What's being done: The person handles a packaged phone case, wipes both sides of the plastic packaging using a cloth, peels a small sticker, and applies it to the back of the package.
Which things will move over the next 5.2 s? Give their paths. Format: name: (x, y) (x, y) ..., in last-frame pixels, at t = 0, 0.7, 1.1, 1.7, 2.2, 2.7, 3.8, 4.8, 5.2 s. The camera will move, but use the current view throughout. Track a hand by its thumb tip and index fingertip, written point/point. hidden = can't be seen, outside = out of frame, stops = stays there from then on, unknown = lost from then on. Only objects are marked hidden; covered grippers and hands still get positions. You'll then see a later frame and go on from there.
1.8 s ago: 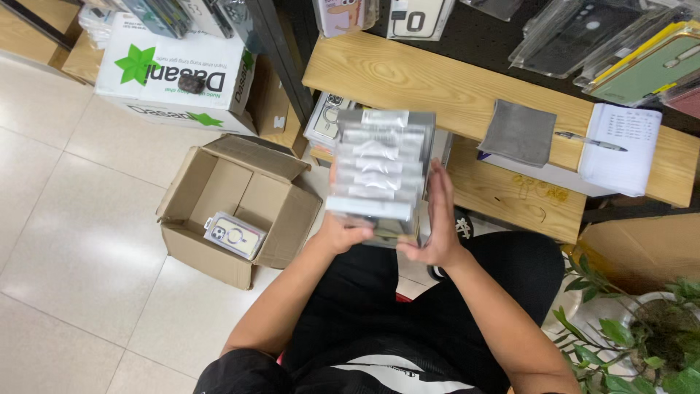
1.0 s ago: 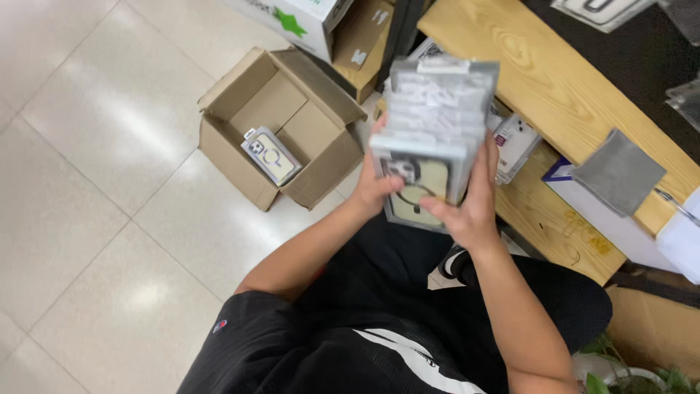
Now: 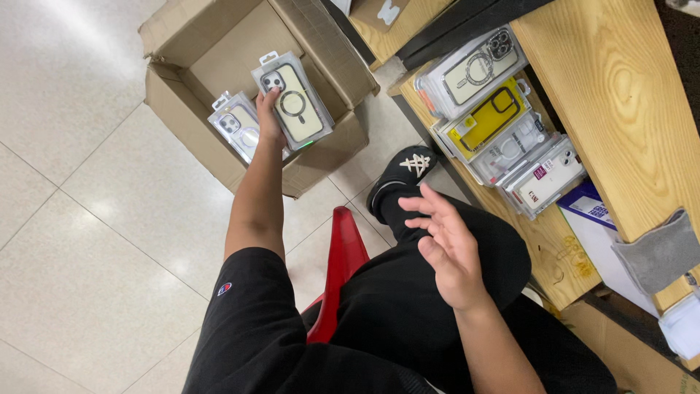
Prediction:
stack of packaged phone cases: (292, 102) (294, 132) (271, 146) (273, 160) (278, 190) stops
left hand: (278, 86)/(268, 85) (278, 124)/(271, 117) (330, 153)/(313, 138) (334, 163)/(316, 143) (332, 180)/(324, 149) (323, 171)/(318, 157) (344, 181)/(340, 163) (356, 213)/(355, 233) outside
right hand: (421, 240)/(423, 186) (393, 246)/(387, 213) (371, 246)/(362, 221) (366, 242)/(359, 217) (364, 243)/(357, 218) (365, 248)/(357, 221) (378, 246)/(369, 222) (522, 281)/(549, 322) outside

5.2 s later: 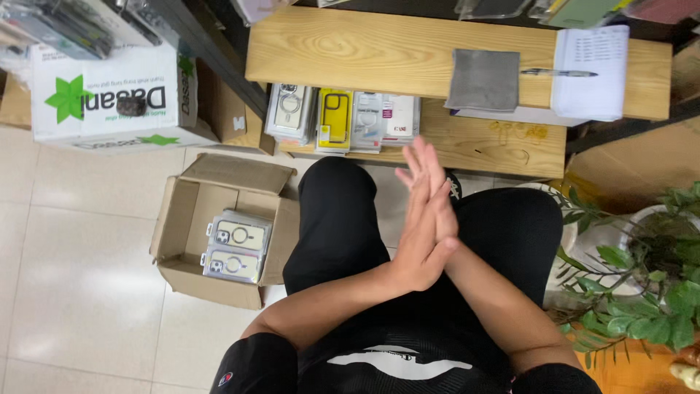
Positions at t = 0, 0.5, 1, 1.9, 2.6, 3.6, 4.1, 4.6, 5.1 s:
packaged clear white phone case with purple label: (399, 117) (399, 117) (436, 154) (446, 140) (485, 109) (542, 63) stops
gray cleaning cloth: (483, 80) (483, 80) (483, 80) (483, 80) (483, 80) (522, 141) (506, 140) (514, 123) (525, 114)
left hand: (456, 243)/(446, 184) (426, 142)/(403, 139) (437, 141)/(414, 140) (436, 152)/(420, 141) (476, 88)/(463, 73) (524, 155)/(534, 127) (484, 110)/(493, 115) (454, 70)/(455, 75) (457, 67)/(455, 67)
right hand: (434, 188)/(426, 144) (461, 164)/(442, 160) (454, 157)/(456, 154) (448, 160)/(446, 165) (514, 136)/(507, 135) (516, 132)/(520, 137) (536, 131)/(536, 135) (606, 137)/(607, 142) (597, 140)/(606, 142)

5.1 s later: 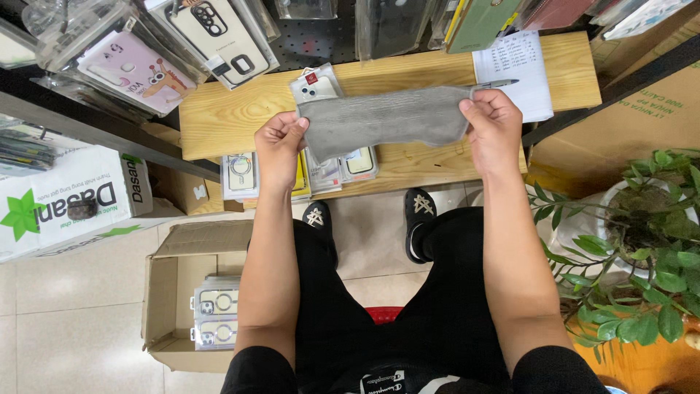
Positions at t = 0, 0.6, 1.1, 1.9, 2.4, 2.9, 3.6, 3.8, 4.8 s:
gray cleaning cloth: (385, 120) (376, 130) (385, 131) (392, 178) (369, 162) (371, 168) (335, 143) (335, 143) (366, 141)
left hand: (304, 119)/(304, 119) (303, 136)/(299, 118) (313, 137)/(309, 117) (385, 159)/(376, 156) (364, 174)/(364, 149) (370, 166)/(358, 161) (297, 123)/(287, 123) (283, 118)/(273, 119) (305, 145)/(300, 137)
right hand: (465, 101)/(474, 99) (451, 127)/(455, 106) (454, 107)/(456, 103) (396, 175)/(392, 162) (380, 166)/(386, 166) (373, 177)/(375, 168) (412, 159)/(408, 154) (418, 153)/(414, 146) (455, 122)/(441, 127)

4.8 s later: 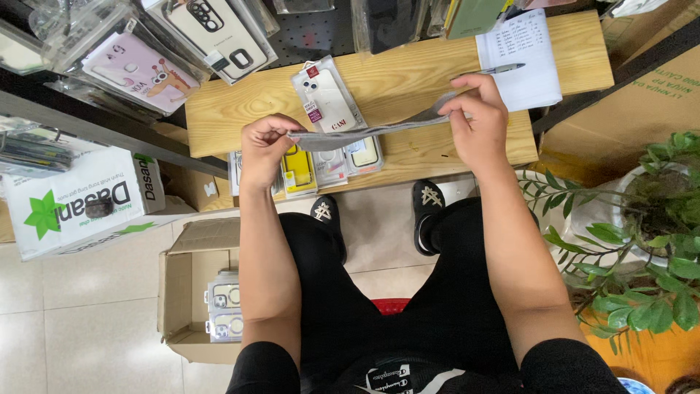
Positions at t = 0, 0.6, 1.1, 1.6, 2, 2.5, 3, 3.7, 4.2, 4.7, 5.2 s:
gray cleaning cloth: (366, 130) (382, 164) (372, 158) (353, 139) (369, 142) (379, 137) (390, 162) (362, 147) (364, 134) (365, 140) (370, 135)
left hand: (305, 137)/(299, 128) (378, 159)/(379, 151) (373, 145)/(371, 141) (325, 120)/(323, 118) (340, 131)/(334, 128) (345, 130)/(330, 108) (381, 147)/(377, 151) (336, 123)/(333, 133) (325, 114)/(327, 124) (330, 115)/(335, 122) (326, 123)/(326, 133)
right hand: (455, 107)/(442, 113) (401, 148)/(388, 142) (399, 145)/(390, 152) (387, 145)/(390, 139) (405, 138)/(413, 128) (408, 125)/(416, 99) (393, 133)/(399, 125) (389, 151)/(391, 139) (410, 135)/(401, 102) (403, 135)/(404, 110) (419, 112)/(415, 111)

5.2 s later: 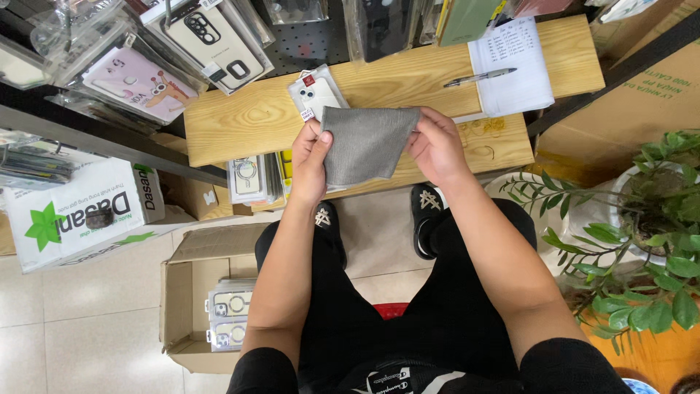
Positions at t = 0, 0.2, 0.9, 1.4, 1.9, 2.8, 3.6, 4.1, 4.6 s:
packaged clear white phone case with purple label: (317, 93) (317, 93) (317, 93) (317, 93) (350, 147) (379, 305) (341, 312) (371, 334) (345, 384)
gray cleaning cloth: (365, 142) (366, 143) (383, 162) (399, 132) (411, 133) (397, 202) (382, 305) (415, 262) (375, 268)
left hand: (323, 132)/(322, 142) (328, 134)/(326, 143) (343, 135)/(345, 142) (317, 132)/(299, 140) (356, 166)/(351, 151) (361, 248)/(400, 242) (308, 247)/(347, 219) (353, 258)/(392, 251) (332, 258)/(380, 243)
right hand: (413, 119)/(409, 119) (425, 96)/(388, 116) (442, 130)/(392, 129) (421, 110)/(406, 116) (420, 123)/(415, 130) (380, 257)/(372, 208) (379, 354)/(363, 320) (410, 326)/(405, 259) (363, 307)/(359, 265)

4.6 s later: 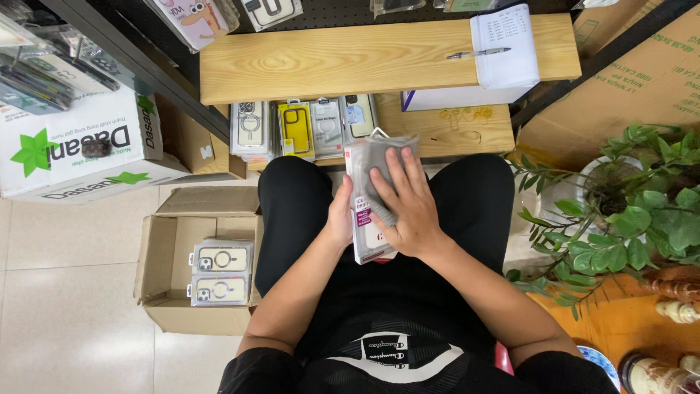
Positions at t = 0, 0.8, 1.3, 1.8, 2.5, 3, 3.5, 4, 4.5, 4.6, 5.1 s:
packaged clear white phone case with purple label: (373, 202) (367, 183) (375, 190) (345, 169) (384, 212) (385, 209) (374, 196) (339, 169) (382, 193) (384, 200) (372, 217)
gray cleaning cloth: (383, 175) (434, 194) (376, 189) (364, 232) (382, 160) (394, 168) (379, 197) (366, 243) (380, 192) (381, 183) (397, 176)
left hand: (344, 167)/(387, 161) (333, 156)/(370, 143) (340, 149)/(382, 143) (311, 148)/(352, 137) (354, 172)/(392, 176) (362, 166)/(400, 170) (342, 166)/(384, 163) (300, 150)/(343, 133) (359, 189)/(374, 145) (359, 196)/(376, 150) (344, 208)/(375, 179)
right hand: (368, 213)/(370, 170) (441, 216)/(447, 197) (353, 240)/(347, 191) (365, 271)/(344, 241) (362, 199)/(354, 160) (369, 204)/(364, 170) (353, 235)/(349, 200) (359, 281)/(344, 253) (366, 257)/(350, 209) (369, 239)/(349, 196) (383, 217)/(393, 172)

